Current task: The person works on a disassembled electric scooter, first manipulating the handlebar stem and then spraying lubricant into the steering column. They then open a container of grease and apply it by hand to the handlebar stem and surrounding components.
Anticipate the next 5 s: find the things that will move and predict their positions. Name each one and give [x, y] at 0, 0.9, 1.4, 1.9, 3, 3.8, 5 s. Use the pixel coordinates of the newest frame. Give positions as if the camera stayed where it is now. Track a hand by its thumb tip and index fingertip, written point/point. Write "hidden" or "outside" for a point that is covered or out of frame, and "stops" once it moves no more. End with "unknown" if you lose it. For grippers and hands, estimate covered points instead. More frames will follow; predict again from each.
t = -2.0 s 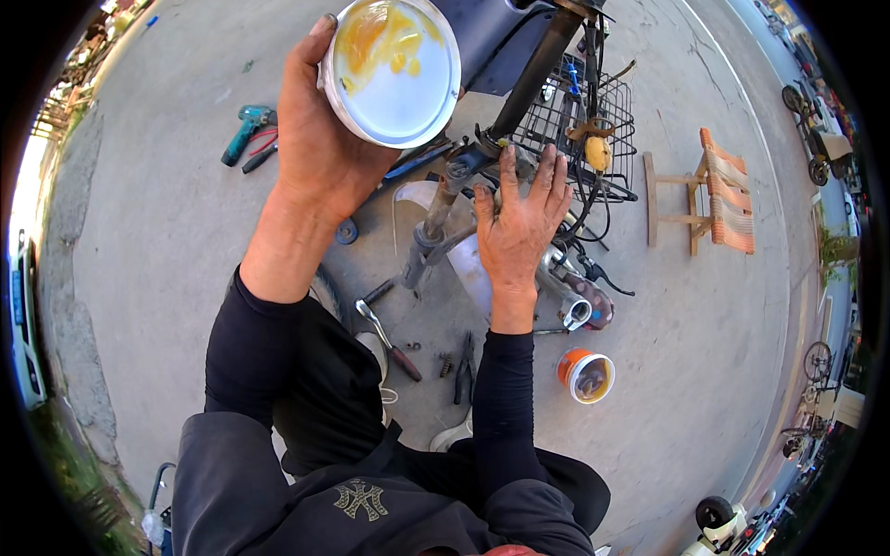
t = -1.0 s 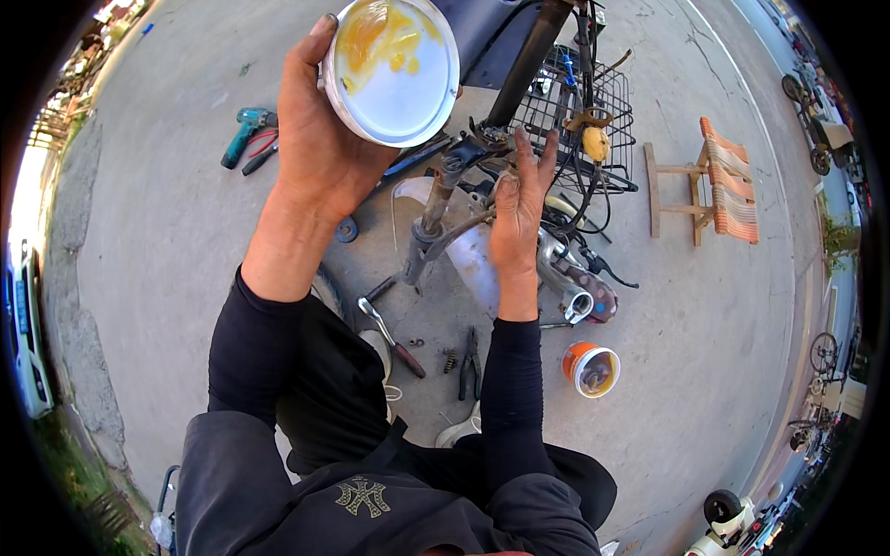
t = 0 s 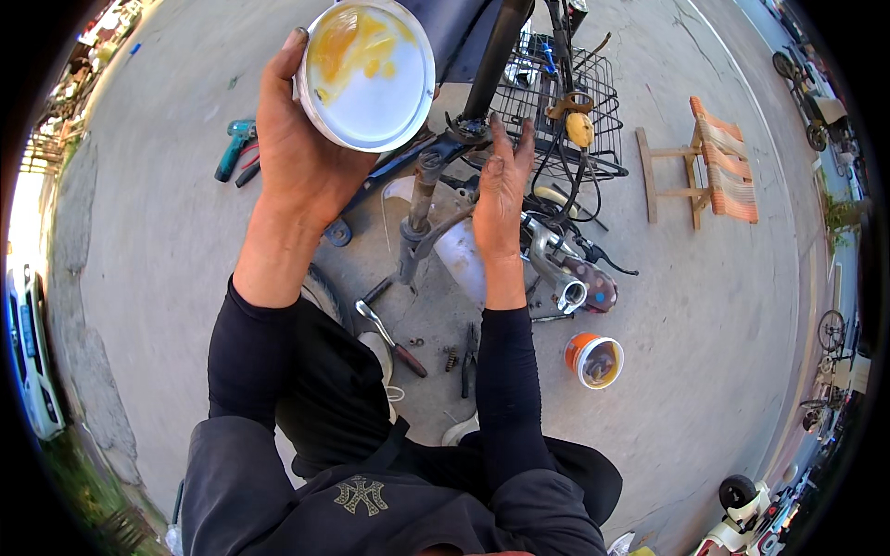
white round grease tub lid: [367, 75] [368, 74] [366, 74] [370, 68] [419, 97] [431, 111] [290, 62]
left hand: [289, 44]/[377, 27] [296, 43]/[381, 26] [288, 43]/[378, 23] [298, 37]/[388, 19] [342, 50]/[430, 48] [376, 49]/[453, 61] [223, 53]/[262, 12]
right hand: [487, 160]/[495, 118] [452, 177]/[482, 132] [443, 172]/[470, 134] [431, 174]/[457, 129] [518, 165]/[469, 62] [483, 165]/[419, 101] [482, 195]/[486, 122]

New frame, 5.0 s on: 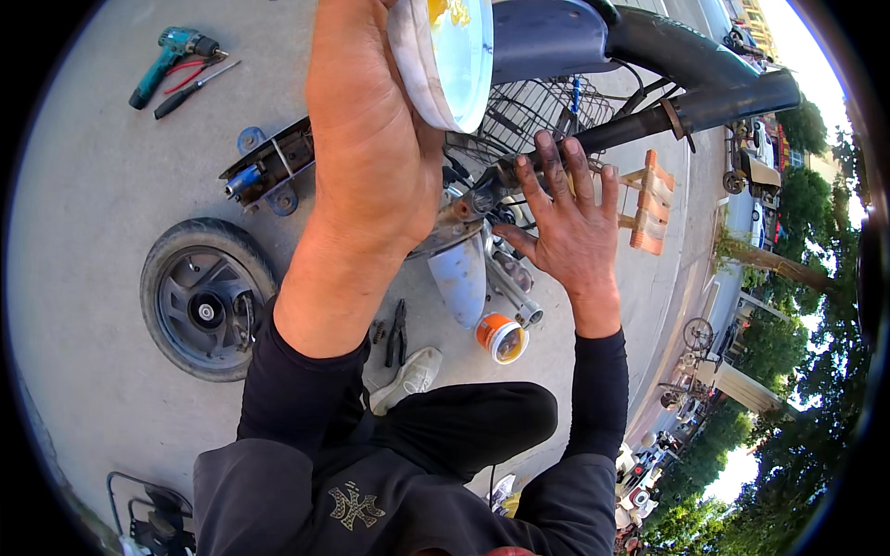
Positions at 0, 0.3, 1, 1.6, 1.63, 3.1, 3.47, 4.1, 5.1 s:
white round grease tub lid: [448, 56] [450, 62] [461, 68] [456, 71] [458, 73] [477, 76] [480, 81] [474, 81] [583, 221]
left hand: outside outside outside outside outside outside outside outside [531, 101]/[624, 153]
right hand: [491, 226]/[522, 160] [493, 225]/[515, 170] [506, 219]/[533, 163] [492, 219]/[520, 168] [491, 218]/[519, 167] [501, 208]/[513, 133] [534, 223]/[526, 156] [556, 226]/[526, 148] [574, 345]/[653, 235]

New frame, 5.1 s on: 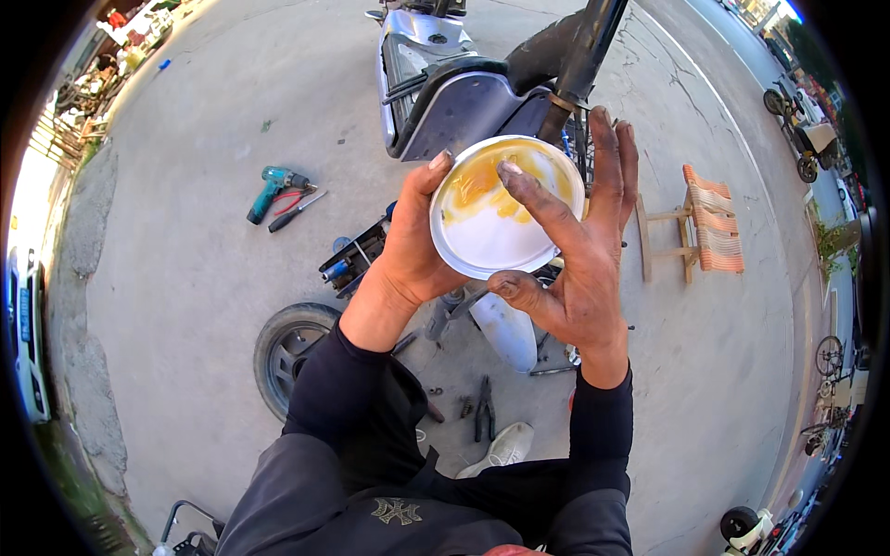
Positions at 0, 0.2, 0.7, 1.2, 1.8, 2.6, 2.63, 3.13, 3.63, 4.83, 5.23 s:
white round grease tub lid: [506, 207] [521, 223] [499, 195] [421, 146] [439, 150] [445, 151] [445, 151] [446, 151] [439, 147] [420, 136] [413, 135]
left hand: [414, 148]/[513, 146] [456, 152]/[540, 166] [434, 138]/[517, 141] [359, 117]/[423, 102] [398, 117]/[440, 110] [410, 117]/[442, 110] [409, 117]/[442, 111] [405, 117]/[444, 110] [381, 116]/[436, 103] [344, 132]/[387, 100] [344, 122]/[407, 87]
right hand: [481, 277]/[506, 173] [489, 269]/[515, 180] [468, 284]/[481, 215] [581, 225]/[537, 205] [549, 233]/[521, 200] [536, 232]/[518, 208] [535, 232]/[517, 207] [531, 239]/[512, 207] [535, 264]/[515, 218] [556, 158]/[524, 169] [544, 155]/[515, 195]

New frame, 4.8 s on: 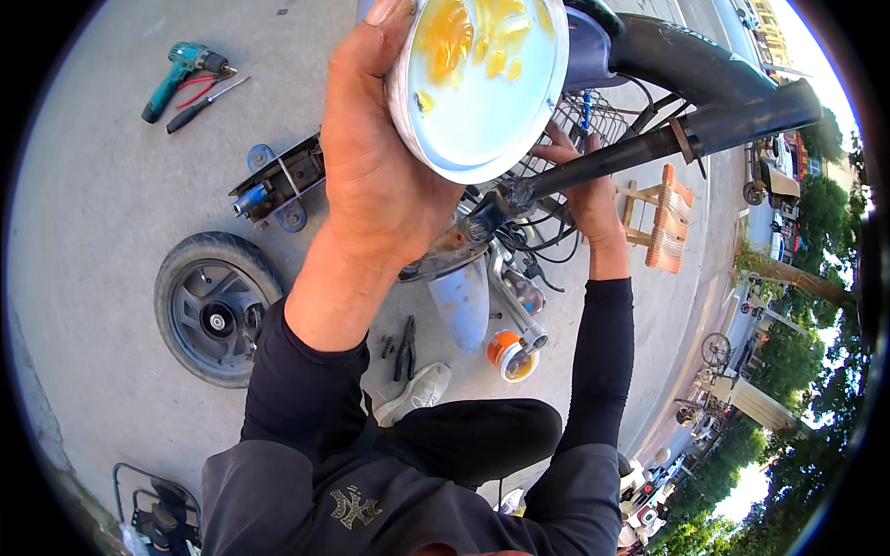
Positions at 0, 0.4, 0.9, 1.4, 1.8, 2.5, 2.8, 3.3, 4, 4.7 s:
white round grease tub lid: [480, 81] [480, 83] [489, 84] [532, 125] [574, 192] [504, 99] [443, 75] [435, 66] [440, 76] [460, 85]
left hand: [329, 25]/outside [340, 8]/outside [362, 15]/outside [444, 38]/[549, 57] [534, 91]/[614, 128] [402, 11]/[508, 14] outside outside outside outside
right hand: [589, 142]/[535, 126] [582, 137]/[516, 156] [612, 128]/[538, 137] [605, 297]/[627, 201] [565, 246]/[590, 157] [592, 288]/[576, 228] [567, 224]/[549, 181] [549, 196]/[542, 180] [549, 185]/[527, 179] [548, 171]/[516, 174]

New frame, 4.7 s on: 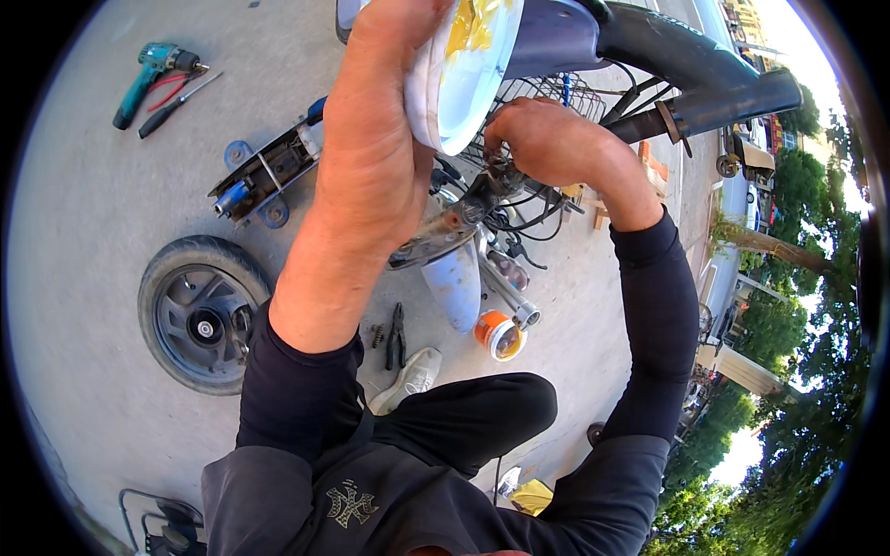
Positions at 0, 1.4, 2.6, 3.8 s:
left hand: outside outside [381, 31]/outside unknown
right hand: [532, 148]/[500, 153] [569, 215]/[521, 173] [570, 290]/[591, 218] unknown

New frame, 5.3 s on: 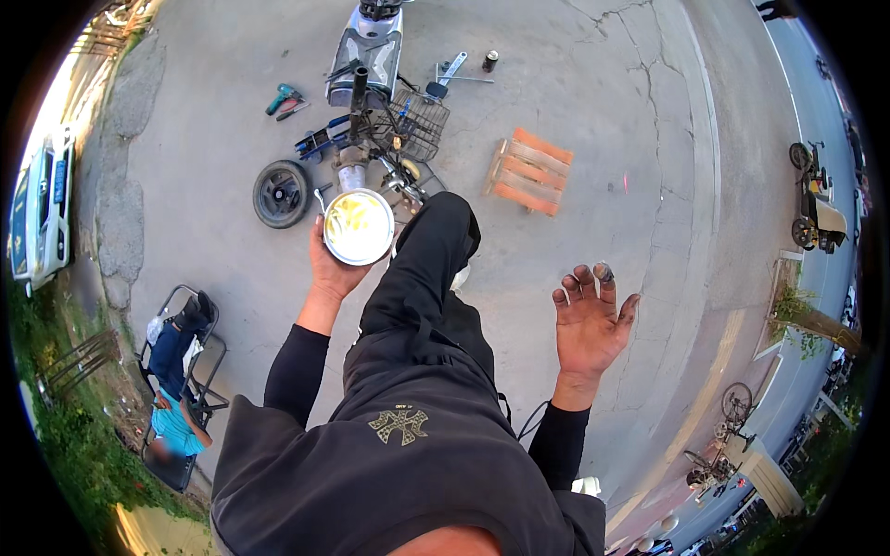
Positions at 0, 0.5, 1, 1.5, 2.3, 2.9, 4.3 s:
white round grease tub lid: [359, 227] [396, 157] [393, 108] [415, 176] [459, 95] [426, 80] [352, 138]
left hand: [317, 214]/[362, 199] [360, 148]/[394, 132] [347, 122]/[376, 97] [393, 202]/[400, 178] [454, 92]/[460, 86] [408, 97]/[416, 82] [348, 160]/[330, 136]
right hand: [638, 298]/[600, 269] [608, 100]/[561, 98] outside outside [406, 20]/[389, 39] [400, 17]/[382, 35] [382, 65]/[355, 76]

